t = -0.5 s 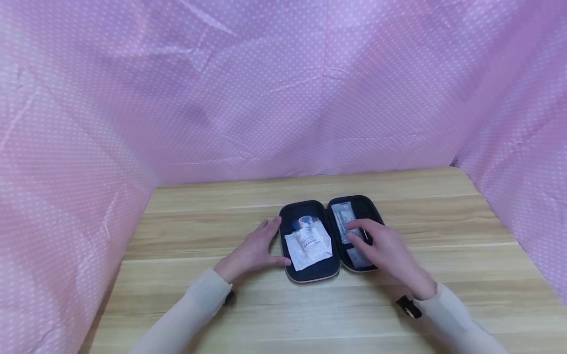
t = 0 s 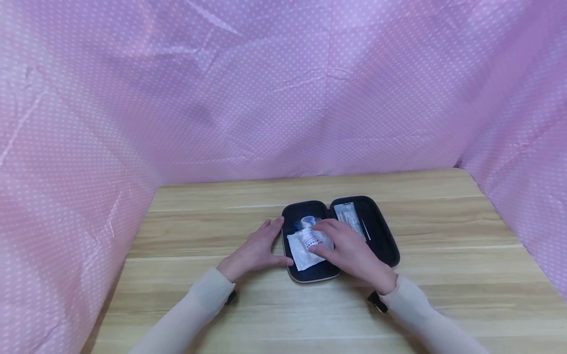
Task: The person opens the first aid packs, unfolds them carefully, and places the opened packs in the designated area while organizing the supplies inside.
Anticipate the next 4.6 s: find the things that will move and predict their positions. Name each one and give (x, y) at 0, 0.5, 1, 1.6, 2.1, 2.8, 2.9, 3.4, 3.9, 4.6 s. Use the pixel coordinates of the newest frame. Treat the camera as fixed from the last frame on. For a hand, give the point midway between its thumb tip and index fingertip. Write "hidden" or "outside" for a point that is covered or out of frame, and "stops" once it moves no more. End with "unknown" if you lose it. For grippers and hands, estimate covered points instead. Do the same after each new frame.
wrapped white bandage roll: (310, 238) (310, 239) (332, 238) (362, 228) stops
small tape roll in clear wrapper: (308, 221) (308, 221) (308, 221) (308, 221) (308, 221) (308, 221) (308, 221) (305, 222) (307, 219) (338, 205)
right hand: (309, 240) (303, 246) (324, 242) (360, 230) (359, 231) (305, 222) (302, 223) (297, 223) (303, 221) (337, 205)

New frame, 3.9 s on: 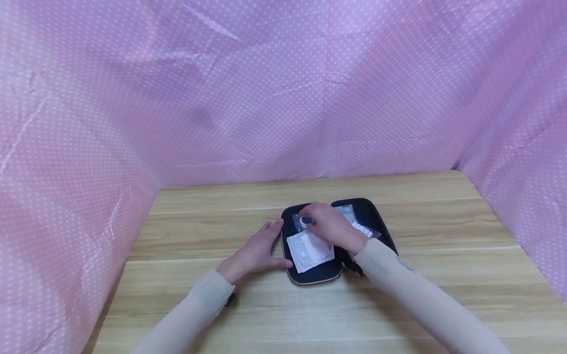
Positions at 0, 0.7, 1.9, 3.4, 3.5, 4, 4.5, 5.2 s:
small tape roll in clear wrapper: (307, 220) (337, 206) (348, 211) stops
flat white sachets: (311, 249) (311, 249) (311, 249) (310, 249) (310, 250) (308, 242) (307, 234) (305, 226)
left hand: (285, 243) (286, 243) (285, 242) (293, 227) stops
right hand: (302, 222) (335, 206) (343, 211) (315, 263) (315, 264) (314, 256) (311, 247) (307, 240)

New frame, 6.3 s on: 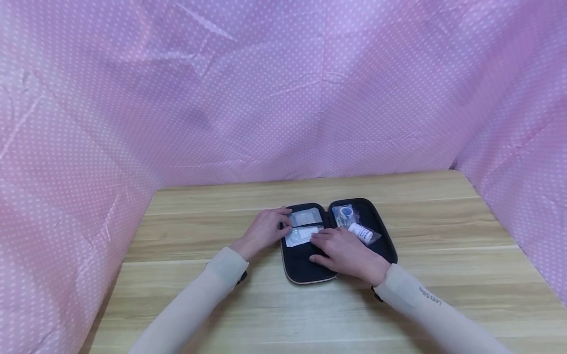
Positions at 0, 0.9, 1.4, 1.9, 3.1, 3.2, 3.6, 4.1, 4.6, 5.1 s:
wrapped white bandage roll: (361, 232) (356, 230) (358, 230) (363, 229) (332, 227) (328, 227) (322, 231) (320, 238) (320, 241) (320, 244)
left hand: (290, 231) (293, 240) (300, 258) (304, 258) stops
right hand: (309, 252) (352, 222) (357, 228) (361, 226) (330, 222) (326, 222) (319, 226) (316, 234) (316, 240) (316, 241)

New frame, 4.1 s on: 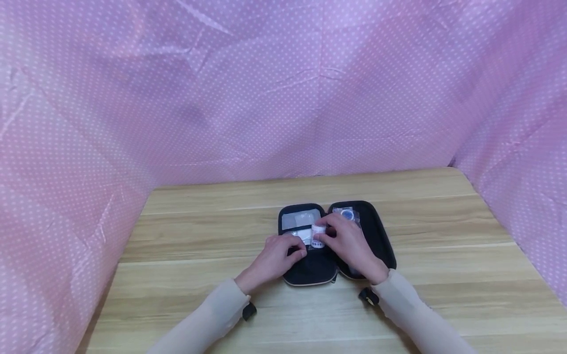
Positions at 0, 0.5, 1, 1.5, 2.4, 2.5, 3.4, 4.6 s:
wrapped white bandage roll: (318, 236) (318, 239) (318, 243) (319, 251) (320, 258) (319, 258) (321, 264) (324, 262)
left hand: (303, 256) (304, 255) (304, 254) (305, 253) (305, 253) (305, 253) (302, 255) (290, 254)
right hand: (313, 232) (313, 238) (314, 239) (314, 245) (315, 267) (315, 268) (317, 271) (352, 209)

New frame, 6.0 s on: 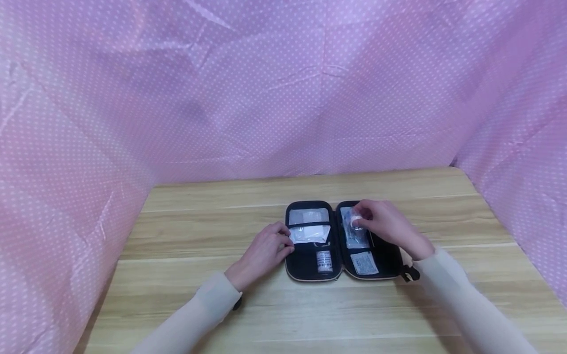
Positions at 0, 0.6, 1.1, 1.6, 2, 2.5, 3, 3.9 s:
small tape roll in clear wrapper: (357, 221) (336, 229) (319, 228) (310, 229) (305, 235) (303, 241) (305, 255) (304, 261)
right hand: (354, 219) (335, 221) (318, 220) (309, 222) (304, 233) (303, 241) (303, 247) (296, 241)

